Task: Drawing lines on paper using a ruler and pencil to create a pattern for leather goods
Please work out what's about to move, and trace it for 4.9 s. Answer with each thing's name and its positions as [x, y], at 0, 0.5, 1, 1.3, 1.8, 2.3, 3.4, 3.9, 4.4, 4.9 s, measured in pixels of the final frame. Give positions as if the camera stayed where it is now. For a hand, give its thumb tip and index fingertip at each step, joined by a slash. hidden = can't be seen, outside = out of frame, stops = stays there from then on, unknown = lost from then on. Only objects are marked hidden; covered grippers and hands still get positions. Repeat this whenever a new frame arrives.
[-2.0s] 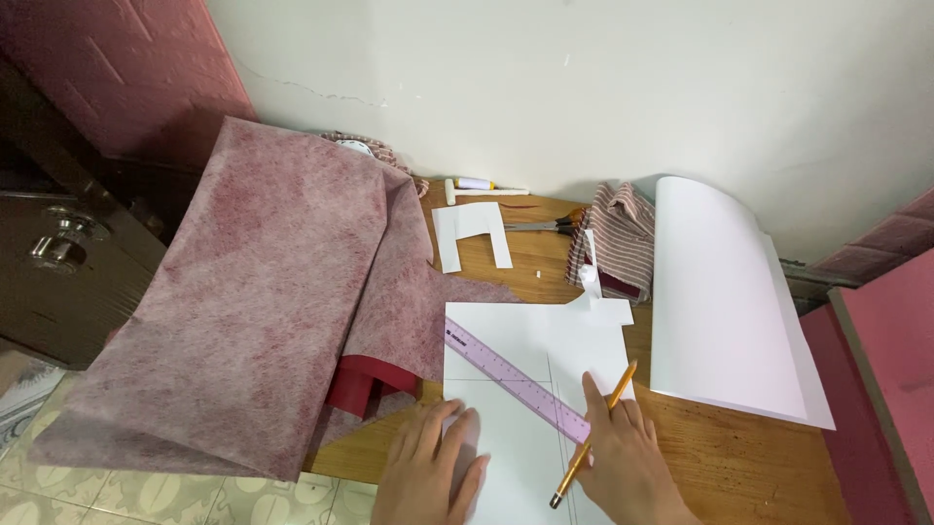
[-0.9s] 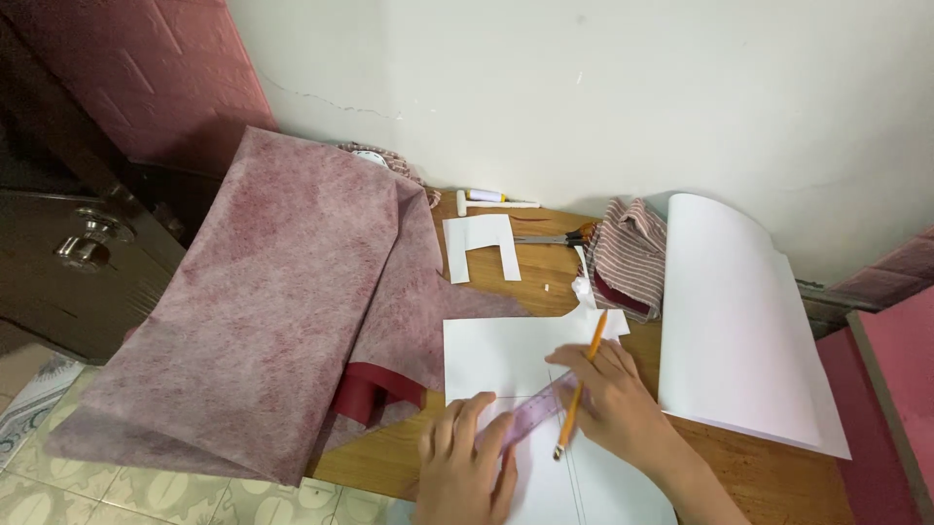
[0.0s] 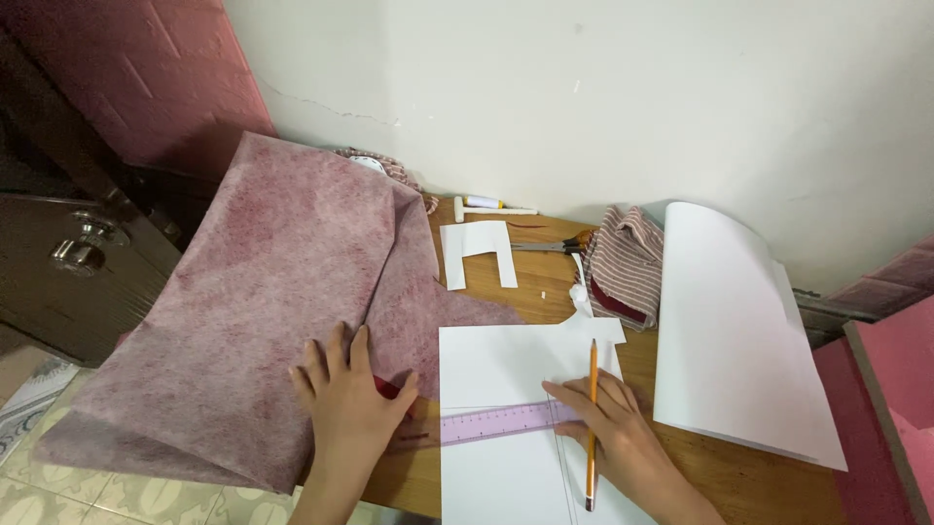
translucent purple ruler: [511, 420] [545, 410] [540, 390] [544, 383] stops
orange pencil: [593, 423] [593, 414] [590, 402] [594, 398] [595, 400] [601, 397] [601, 397] [601, 396] [601, 396] [636, 406]
left hand: [416, 374]/[359, 329] [405, 369]/[362, 328] [482, 431]/[460, 366] [535, 444]/[452, 375] [525, 436]/[479, 378] [481, 437]/[459, 391] [485, 437]/[472, 388] [484, 434]/[472, 387] [495, 434]/[480, 386] [515, 441]/[495, 385]
right hand: [560, 427]/[550, 385] [570, 412]/[555, 398] [574, 401]/[553, 389] [570, 396]/[548, 380] [572, 396]/[552, 370] [572, 394]/[563, 361] [573, 395]/[562, 364] [573, 396]/[564, 365] [573, 395]/[563, 364] [614, 377]/[593, 336]

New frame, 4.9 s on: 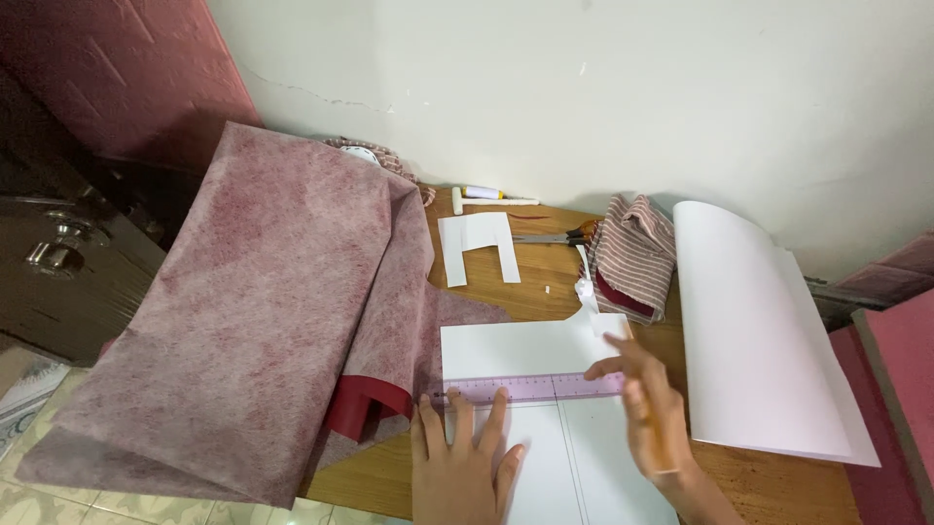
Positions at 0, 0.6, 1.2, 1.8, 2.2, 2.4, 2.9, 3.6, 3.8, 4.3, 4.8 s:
translucent purple ruler: [552, 386] [558, 386] [556, 386] [552, 386] [548, 385] [548, 386] [548, 386] [556, 386] [549, 387] [549, 407] [577, 371]
orange pencil: [651, 413] [538, 346] [512, 355] [522, 360] [573, 353] [597, 352] [624, 353] [511, 333] [603, 306] [596, 431] [598, 392]
left hand: [523, 446]/[501, 390] [526, 447]/[500, 389] [522, 444]/[497, 398] [517, 441]/[499, 393] [518, 441]/[500, 389] [517, 441]/[500, 387] [517, 441]/[500, 388] [515, 443]/[500, 392] [518, 445]/[501, 390] [511, 464]/[487, 420] [407, 506]/[397, 468]
right hand: [628, 383]/[603, 338] [479, 328]/[497, 352] [457, 339]/[486, 370] [471, 347]/[502, 368] [518, 344]/[551, 365] [545, 343]/[578, 363] [571, 344]/[600, 367] [458, 338]/[475, 361] [525, 298]/[539, 327] [566, 421]/[553, 385] [574, 392]/[564, 336]

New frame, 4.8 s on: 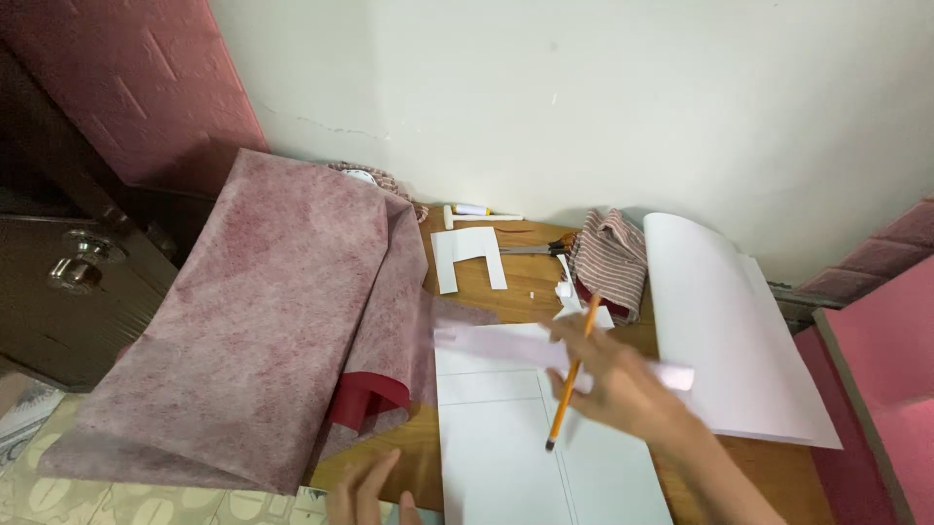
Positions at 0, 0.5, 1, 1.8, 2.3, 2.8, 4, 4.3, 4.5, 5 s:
translucent purple ruler: [555, 354] [646, 278] [615, 345] [599, 363] [585, 353] [587, 349] [579, 343] [577, 343] [578, 342] [658, 284]
orange pencil: [574, 372] [663, 281] [704, 398] [628, 416] [653, 432] [639, 415] [617, 380] [617, 379] [618, 379] [690, 323]
white paper sheet with pencil lines: [536, 430] [536, 430] [536, 430] [440, 410] [397, 392] [380, 380] [388, 384] [387, 384] [389, 385] [435, 390]
left hand: [404, 485]/[394, 451] [409, 487]/[398, 445] [416, 478]/[394, 429] [361, 454]/[366, 434] [319, 449]/[319, 428] [307, 444]/[307, 431] [316, 447]/[316, 438] [315, 447]/[318, 443] [318, 446]/[321, 444] [363, 446]/[359, 416]
right hand: [553, 374]/[541, 323] [645, 287]/[646, 246] [676, 375]/[660, 358] [604, 398]/[602, 363] [627, 392]/[610, 376] [613, 396]/[615, 361] [613, 395]/[623, 384] [616, 396]/[622, 375] [614, 398]/[617, 349] [701, 335]/[678, 298]

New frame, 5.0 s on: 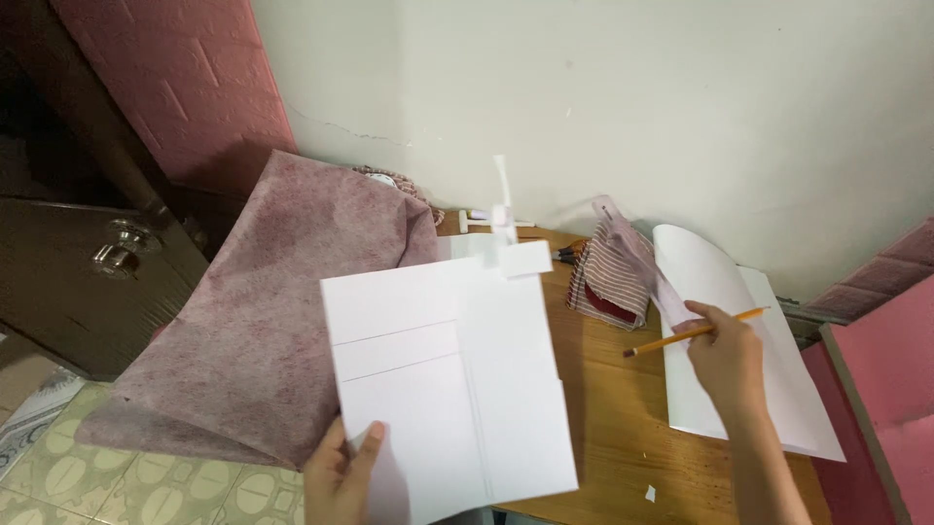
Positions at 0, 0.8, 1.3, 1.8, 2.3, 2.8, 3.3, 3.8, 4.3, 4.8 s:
translucent purple ruler: [664, 292] [700, 323] [702, 271] [641, 299] [630, 318] [625, 312] stops
orange pencil: [695, 331] [740, 328] [764, 313] [701, 306] [696, 316] [818, 342] [759, 322] [655, 344] [576, 372] [568, 381]
white paper sheet with pencil lines: [447, 384] [526, 408] [556, 422] [555, 423] [555, 423] [555, 423] [559, 413] [567, 399] [570, 386] [575, 358]
left hand: [377, 431]/[374, 404] [460, 428]/[462, 409] [489, 435]/[448, 380] [427, 428]/[382, 379] [442, 433]/[410, 384] [442, 434]/[415, 388] [495, 470]/[497, 436] [533, 477]/[529, 428] [538, 474]/[533, 426] [535, 469]/[530, 427]
right hand: [705, 343]/[684, 307] [727, 332]/[724, 305] [750, 318]/[753, 290] [697, 313]/[685, 288] [690, 324]/[680, 299] [798, 296]/[787, 332] [749, 297]/[726, 287] [633, 313]/[625, 318] [550, 349]/[550, 369] [542, 355]/[537, 375]

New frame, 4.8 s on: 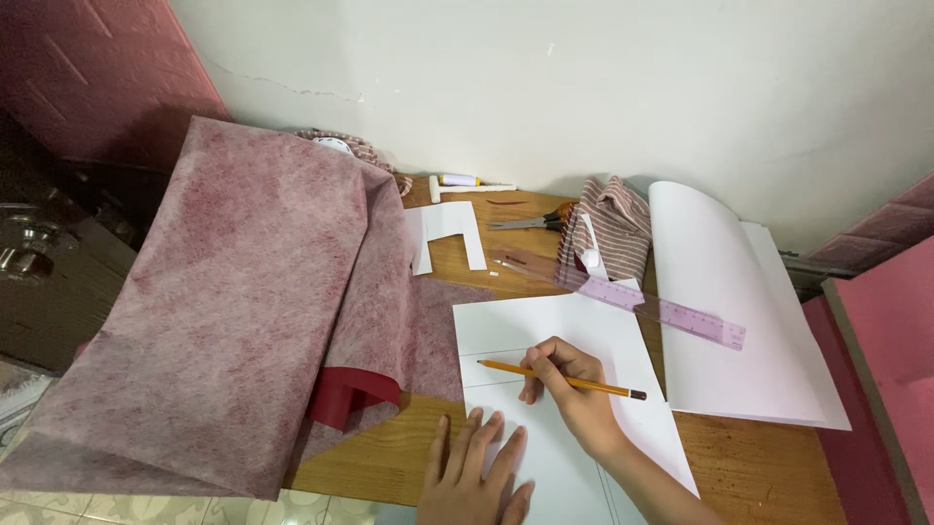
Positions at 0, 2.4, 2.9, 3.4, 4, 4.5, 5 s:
orange pencil: [562, 379] [579, 350] [542, 468] [570, 362] [659, 303] [612, 302] [588, 309]
right hand: [530, 352]/[526, 373] [590, 322]/[547, 342] [547, 430]/[504, 466] [554, 331]/[533, 354] [655, 275]/[626, 282] [596, 275]/[581, 285] [589, 284]/[560, 294]

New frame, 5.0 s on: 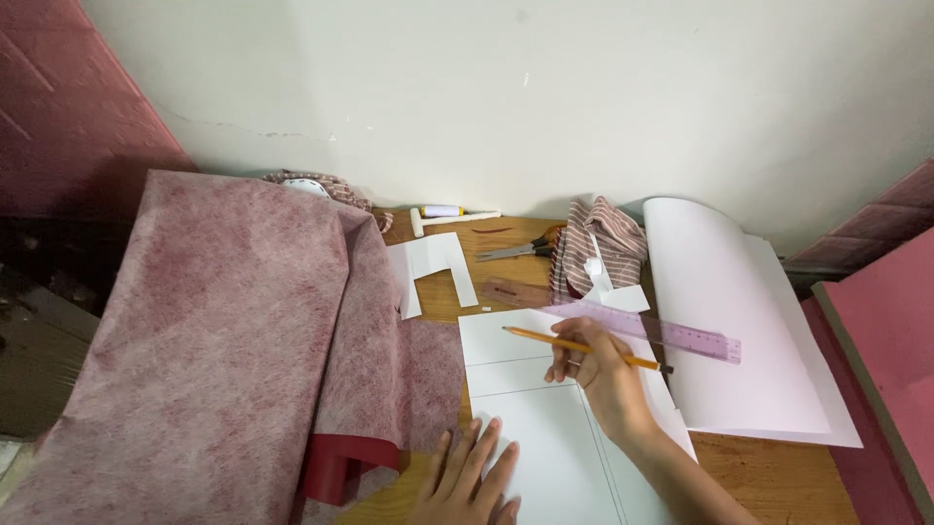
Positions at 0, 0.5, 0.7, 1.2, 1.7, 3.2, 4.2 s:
orange pencil: [587, 349] [574, 391] [562, 397] [553, 407] [553, 408] stops
right hand: [585, 323]/[556, 334] [549, 361]/[541, 391] [527, 380]/[537, 401] [518, 394]/[525, 413] [518, 395]/[525, 412] stops

